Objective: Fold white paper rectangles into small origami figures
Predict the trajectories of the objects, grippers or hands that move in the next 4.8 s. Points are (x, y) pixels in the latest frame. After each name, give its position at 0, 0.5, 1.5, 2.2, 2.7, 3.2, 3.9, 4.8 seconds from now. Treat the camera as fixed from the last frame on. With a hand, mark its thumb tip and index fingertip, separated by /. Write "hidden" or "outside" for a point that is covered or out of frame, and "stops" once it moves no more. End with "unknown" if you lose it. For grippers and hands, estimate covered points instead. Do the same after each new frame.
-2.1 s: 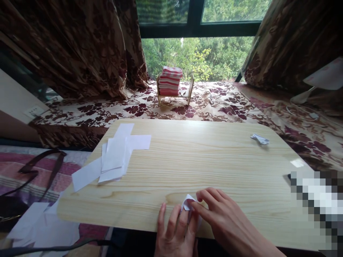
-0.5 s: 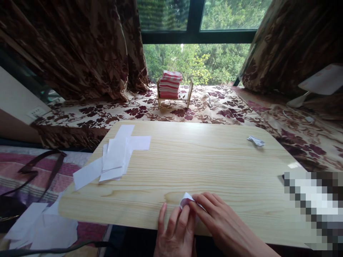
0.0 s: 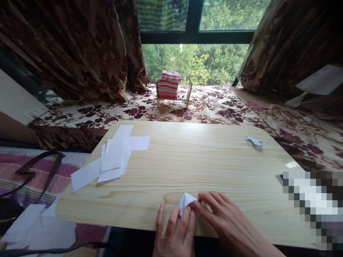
left hand: (194, 228)/(196, 212) (190, 228)/(195, 215) (186, 235)/(191, 222) (187, 232)/(192, 218) (193, 233)/(194, 215) (192, 230)/(195, 214) (194, 233)/(196, 212) (193, 237)/(195, 216)
right hand: (207, 213)/(192, 206) (196, 216)/(187, 208) (194, 210)/(186, 209) (195, 212)/(186, 206) (200, 212)/(187, 204) (201, 210)/(190, 203) (199, 200)/(196, 198) (195, 199)/(194, 209)

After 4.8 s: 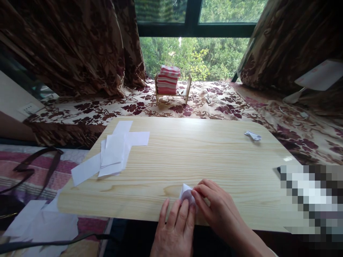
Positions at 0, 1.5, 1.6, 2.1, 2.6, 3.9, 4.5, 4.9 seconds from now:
left hand: (193, 226)/(194, 207) (194, 222)/(196, 201) (194, 221)/(196, 202) (195, 221)/(197, 203) (196, 221)/(196, 202) (196, 231)/(194, 208) (190, 190)/(191, 185) (187, 190)/(191, 188)
right hand: (195, 191)/(194, 201) (207, 204)/(189, 197) (209, 203)/(190, 197) (204, 198)/(189, 189) (200, 197)/(186, 189) (206, 201)/(193, 193) (202, 203)/(190, 197) (203, 204)/(190, 196)

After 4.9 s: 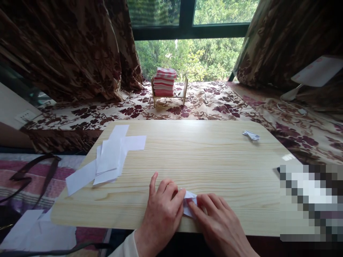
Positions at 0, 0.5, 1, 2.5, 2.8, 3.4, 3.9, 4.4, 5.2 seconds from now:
left hand: (184, 197)/(188, 194) (185, 201)/(189, 196) (182, 205)/(188, 195) (183, 199)/(186, 199) (183, 198)/(185, 202) (186, 198)/(188, 201) stops

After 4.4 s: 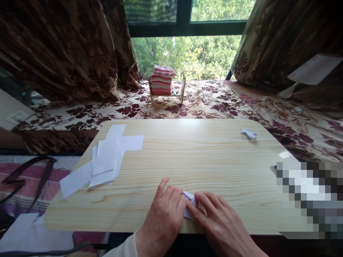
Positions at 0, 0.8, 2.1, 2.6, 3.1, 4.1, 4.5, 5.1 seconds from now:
white folded origami paper: (189, 203) (189, 203) (184, 205) (183, 205) (182, 204) (188, 159) (188, 155) (183, 150)
left hand: (183, 201)/(186, 204) (183, 200)/(187, 203) (172, 218)/(180, 205) (169, 220)/(176, 209) (179, 216)/(181, 201) (188, 154)/(192, 159) (188, 147)/(187, 156) (181, 144)/(186, 149)
right hand: (202, 212)/(186, 202) (201, 211)/(186, 202) (204, 205)/(188, 197) (201, 203)/(185, 197) (189, 198)/(188, 201) (192, 156)/(188, 155) (186, 147)/(190, 153) (188, 142)/(187, 153)

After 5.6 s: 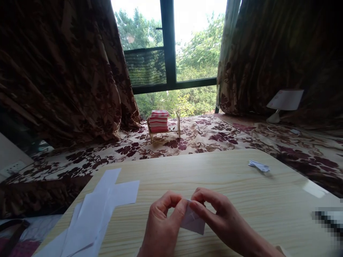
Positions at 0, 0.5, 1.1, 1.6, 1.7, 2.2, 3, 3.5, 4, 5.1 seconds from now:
white folded origami paper: (193, 219) (195, 216) (197, 209) (198, 208) (200, 210) (197, 214) (193, 205) (202, 223) (187, 200) (185, 206)
left hand: (188, 200)/(187, 211) (188, 198)/(185, 213) (200, 209)/(196, 230) (198, 209)/(196, 231) (199, 211)/(199, 232) (193, 207)/(191, 221) (184, 197)/(188, 216) (194, 210)/(195, 233) (182, 195)/(184, 212) (193, 208)/(194, 216)
right hand: (190, 202)/(195, 215) (193, 195)/(198, 213) (194, 197)/(197, 211) (194, 195)/(195, 208) (194, 197)/(195, 208) (191, 198)/(192, 211) (193, 195)/(193, 207) (192, 196)/(203, 215) (197, 186)/(198, 201) (191, 202)/(190, 203)

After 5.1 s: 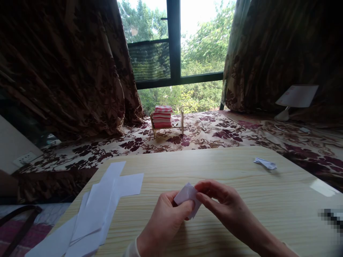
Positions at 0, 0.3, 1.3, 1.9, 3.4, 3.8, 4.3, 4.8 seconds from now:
white folded origami paper: (189, 198) (188, 199) (187, 197) (187, 199) (195, 208) (193, 203) (195, 207) (197, 199)
left hand: (197, 200)/(197, 207) (197, 202)/(199, 207) (188, 187)/(191, 197) (188, 190)/(191, 201) (195, 195)/(198, 210) (198, 202)/(199, 209) (200, 204)/(201, 216) (187, 190)/(190, 190)
right hand: (195, 194)/(193, 195) (197, 195)/(195, 196) (197, 195)/(192, 192) (197, 196)/(192, 194) (196, 196)/(194, 200) (195, 195)/(195, 196) (195, 192)/(201, 207) (199, 187)/(200, 201)

